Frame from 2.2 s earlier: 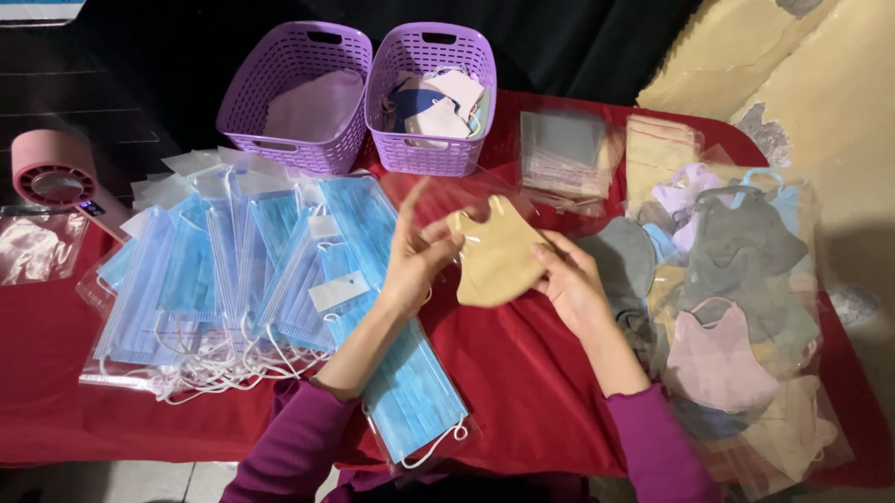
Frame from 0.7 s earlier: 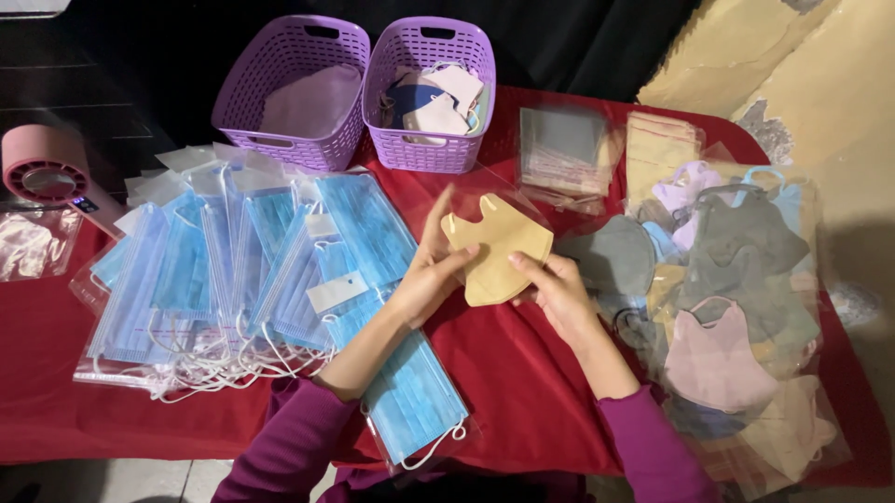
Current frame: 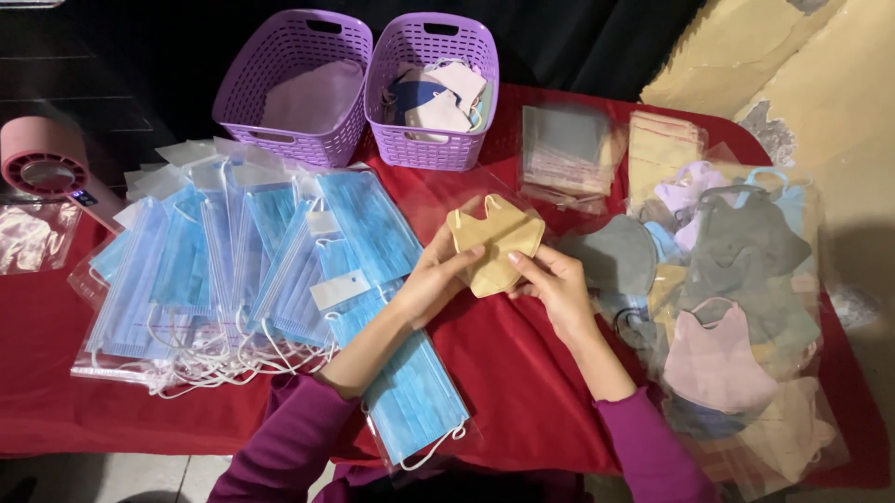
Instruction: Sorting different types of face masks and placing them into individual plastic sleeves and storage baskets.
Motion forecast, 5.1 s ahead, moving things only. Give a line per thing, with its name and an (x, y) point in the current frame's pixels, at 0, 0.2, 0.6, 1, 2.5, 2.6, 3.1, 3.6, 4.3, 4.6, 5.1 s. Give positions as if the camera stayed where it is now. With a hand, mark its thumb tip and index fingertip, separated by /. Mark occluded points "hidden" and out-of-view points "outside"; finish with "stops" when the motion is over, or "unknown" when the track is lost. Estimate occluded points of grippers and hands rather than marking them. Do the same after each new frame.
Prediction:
tan face mask: (496, 245) (498, 238) (483, 227) (476, 238) (455, 215) (445, 210) (502, 226) (728, 202) (639, 288) stops
clear plastic sleeve: (478, 224) (483, 222) (472, 219) (471, 222) (462, 224) (455, 224) (504, 236) (733, 209) (636, 291) stops
left hand: (484, 247)/(473, 196) (461, 233)/(451, 188) (459, 230)/(448, 186) (475, 231)/(480, 215) (458, 231)/(445, 196) (444, 228)/(437, 201) (477, 241)/(481, 220) (461, 239)/(474, 219) (372, 159)/(390, 136) (411, 87)/(414, 74) (433, 138)/(418, 99)
right hand: (509, 254)/(510, 246) (516, 252)/(515, 245) (530, 247)/(534, 221) (489, 285)/(477, 248) (473, 293)/(469, 247) (493, 282)/(489, 248) (540, 240)/(582, 191) (742, 237)/(767, 225) (491, 264)/(486, 240) (496, 262)/(491, 238) (498, 257)/(491, 234)

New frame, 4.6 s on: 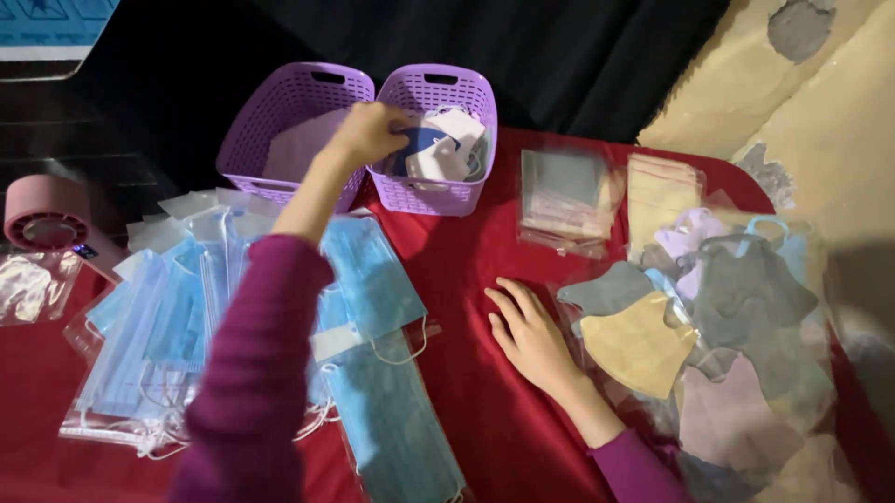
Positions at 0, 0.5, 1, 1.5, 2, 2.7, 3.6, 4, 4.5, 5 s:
pale pink face mask: (439, 161) (445, 156) (465, 128) (447, 310) (450, 315) (450, 315) (450, 315) (453, 328) (476, 337) (502, 320)
clear plastic sleeve: hidden hidden hidden hidden (561, 188) (569, 190) (442, 263) (434, 262) (438, 267) (446, 274)
left hand: (409, 138)/(412, 125) (432, 185)/(417, 146) (431, 135)/(444, 78) (422, 292)/(421, 259) (419, 282)/(432, 275) (420, 288)/(429, 280) (431, 270)/(436, 250) (411, 260)/(413, 247) (425, 269)/(428, 243) (434, 275)/(441, 250)
right hand: (493, 315)/(487, 290) (495, 310)/(488, 287) (494, 311)/(488, 287) (530, 285)/(522, 273) (589, 202)/(589, 188) (607, 185)/(609, 181) (506, 303)/(510, 271) (474, 332)/(470, 311) (496, 326)/(495, 304) (522, 303)/(530, 277)

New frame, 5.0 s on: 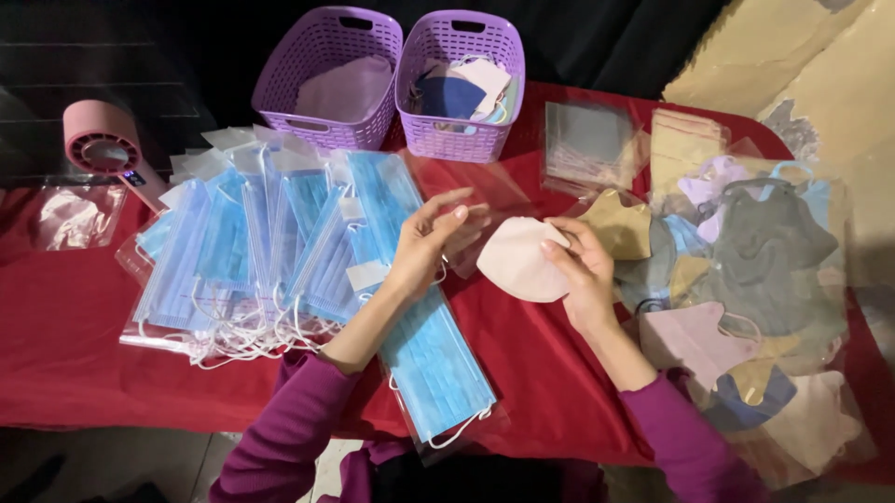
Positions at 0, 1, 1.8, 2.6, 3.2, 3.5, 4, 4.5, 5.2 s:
pale pink face mask: (526, 260) (504, 266) (508, 269) (502, 256) (505, 237) (512, 230) (492, 220) (494, 235) (489, 235)
clear plastic sleeve: (475, 210) (481, 208) (479, 211) (483, 220) (496, 220) (503, 221) (489, 220) (483, 215) (487, 221)
left hand: (466, 208)/(471, 186) (490, 235)/(490, 201) (489, 243)/(487, 201) (487, 240)/(474, 190) (484, 234)/(475, 189) (483, 238)/(472, 185) (487, 241)/(462, 180) (504, 236)/(497, 221) (476, 218)/(470, 187)
right hand: (547, 242)/(554, 218) (521, 265)/(517, 225) (533, 247)/(544, 226) (533, 255)/(562, 224) (526, 253)/(528, 255) (528, 248)/(529, 247) (531, 250)/(530, 241) (518, 256)/(519, 235) (518, 263)/(529, 222)

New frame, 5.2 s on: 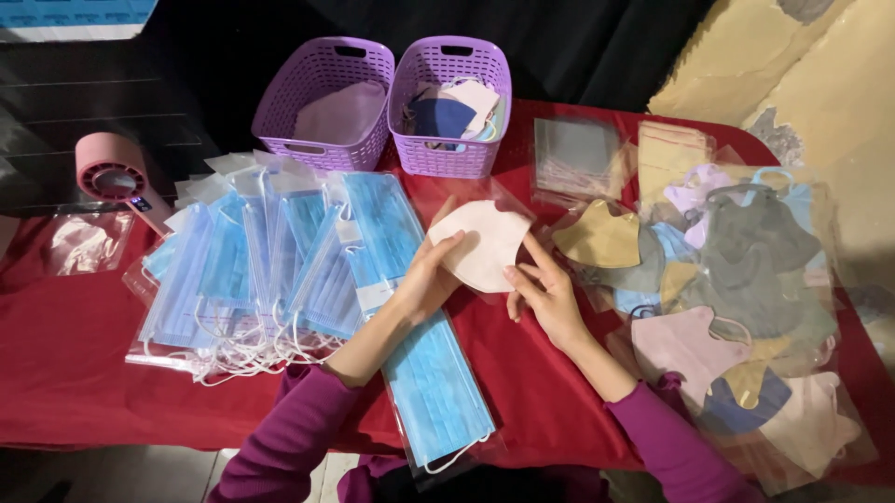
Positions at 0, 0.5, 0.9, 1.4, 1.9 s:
pale pink face mask: (481, 246) (471, 238) (465, 233) (459, 215) (463, 215)
clear plastic sleeve: (478, 232) (468, 229) (468, 229) (461, 222) (469, 228)
left hand: (466, 229)/(460, 200) (473, 235)/(475, 219) (460, 228)/(465, 214) stops
right hand: (511, 272)/(520, 232) (505, 271)/(503, 255) (505, 271)/(503, 259) (490, 244)/(492, 233) (513, 211)/(529, 184)

